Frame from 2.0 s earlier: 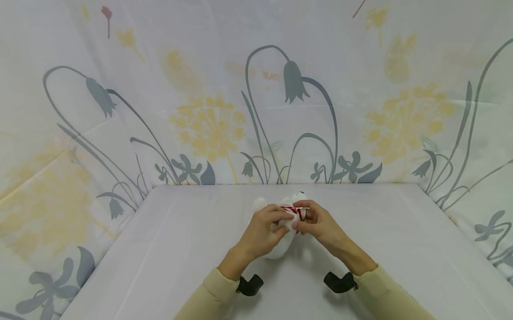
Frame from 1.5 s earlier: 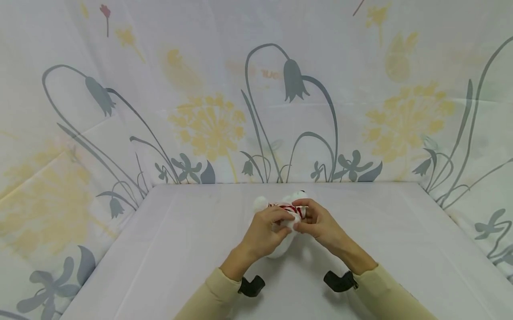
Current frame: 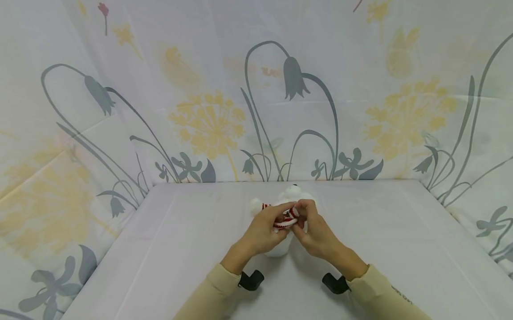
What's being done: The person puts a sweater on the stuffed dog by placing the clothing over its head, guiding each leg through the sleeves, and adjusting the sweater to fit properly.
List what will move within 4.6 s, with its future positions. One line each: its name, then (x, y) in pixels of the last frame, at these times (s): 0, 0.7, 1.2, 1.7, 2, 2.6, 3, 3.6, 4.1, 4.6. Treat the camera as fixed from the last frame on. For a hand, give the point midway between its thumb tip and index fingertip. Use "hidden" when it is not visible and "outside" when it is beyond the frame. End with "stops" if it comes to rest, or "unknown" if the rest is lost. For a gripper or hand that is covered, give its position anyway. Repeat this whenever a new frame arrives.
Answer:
left hand: (293, 214) (287, 222) (286, 218) (280, 218) (282, 219) (282, 220) (286, 217) (279, 221) (281, 215) (284, 219)

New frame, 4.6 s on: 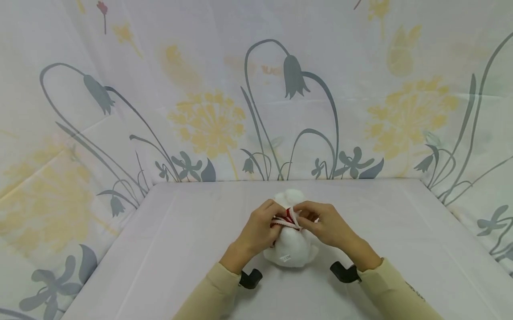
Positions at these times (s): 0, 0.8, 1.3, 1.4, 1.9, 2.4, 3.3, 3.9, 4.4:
red and white striped sweater: (287, 219) (289, 220) (292, 222) (291, 225) (281, 222) (284, 221) (275, 221) (284, 217) (283, 222)
left hand: (284, 219) (289, 220) (287, 221) (286, 222) (291, 220) (290, 218) (288, 211) (269, 207) (287, 227)
right hand: (297, 215) (299, 219) (302, 215) (304, 212) (298, 215) (296, 214) (295, 214) (296, 223) (291, 230)

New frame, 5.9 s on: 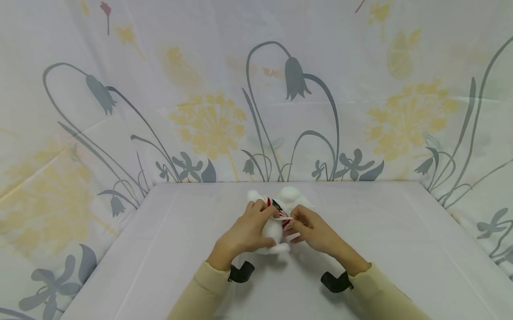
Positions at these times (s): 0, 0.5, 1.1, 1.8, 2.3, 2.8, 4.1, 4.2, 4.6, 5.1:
white stuffed dog: (277, 227) (288, 221) (283, 216) (270, 214) (271, 214) (270, 211) (271, 215) stops
red and white striped sweater: (280, 213) (284, 208) (281, 206) (271, 219) (272, 224) (273, 220) (271, 217) (272, 218) (271, 218) (271, 223)
left hand: (278, 231) (286, 226) (280, 219) (266, 234) (265, 239) (267, 207) (263, 202) (263, 204) (265, 231) (260, 241)
right hand: (292, 222) (295, 219) (295, 217) (284, 231) (288, 238) (285, 213) (282, 201) (283, 204) (289, 233) (292, 236)

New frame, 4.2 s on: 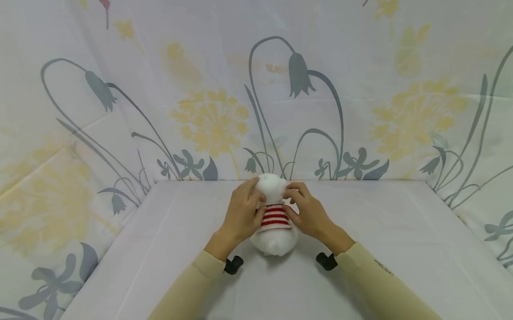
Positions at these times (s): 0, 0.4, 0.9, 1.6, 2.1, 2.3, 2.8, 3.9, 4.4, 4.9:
white stuffed dog: (273, 215) (273, 215) (273, 216) (275, 212) (285, 209) (285, 209) (286, 207) (277, 208) (273, 205) (280, 205)
red and white striped sweater: (274, 218) (274, 218) (274, 223) (275, 218) (277, 217) (277, 216) (274, 216) (261, 211) (268, 224) (264, 220)
left hand: (265, 204) (267, 231) (262, 242) (267, 229) (273, 226) (273, 225) (266, 214) (272, 199) (269, 200) (274, 198)
right hand: (286, 204) (292, 234) (294, 237) (287, 242) (296, 224) (296, 224) (295, 230) (296, 211) (287, 199) (292, 204)

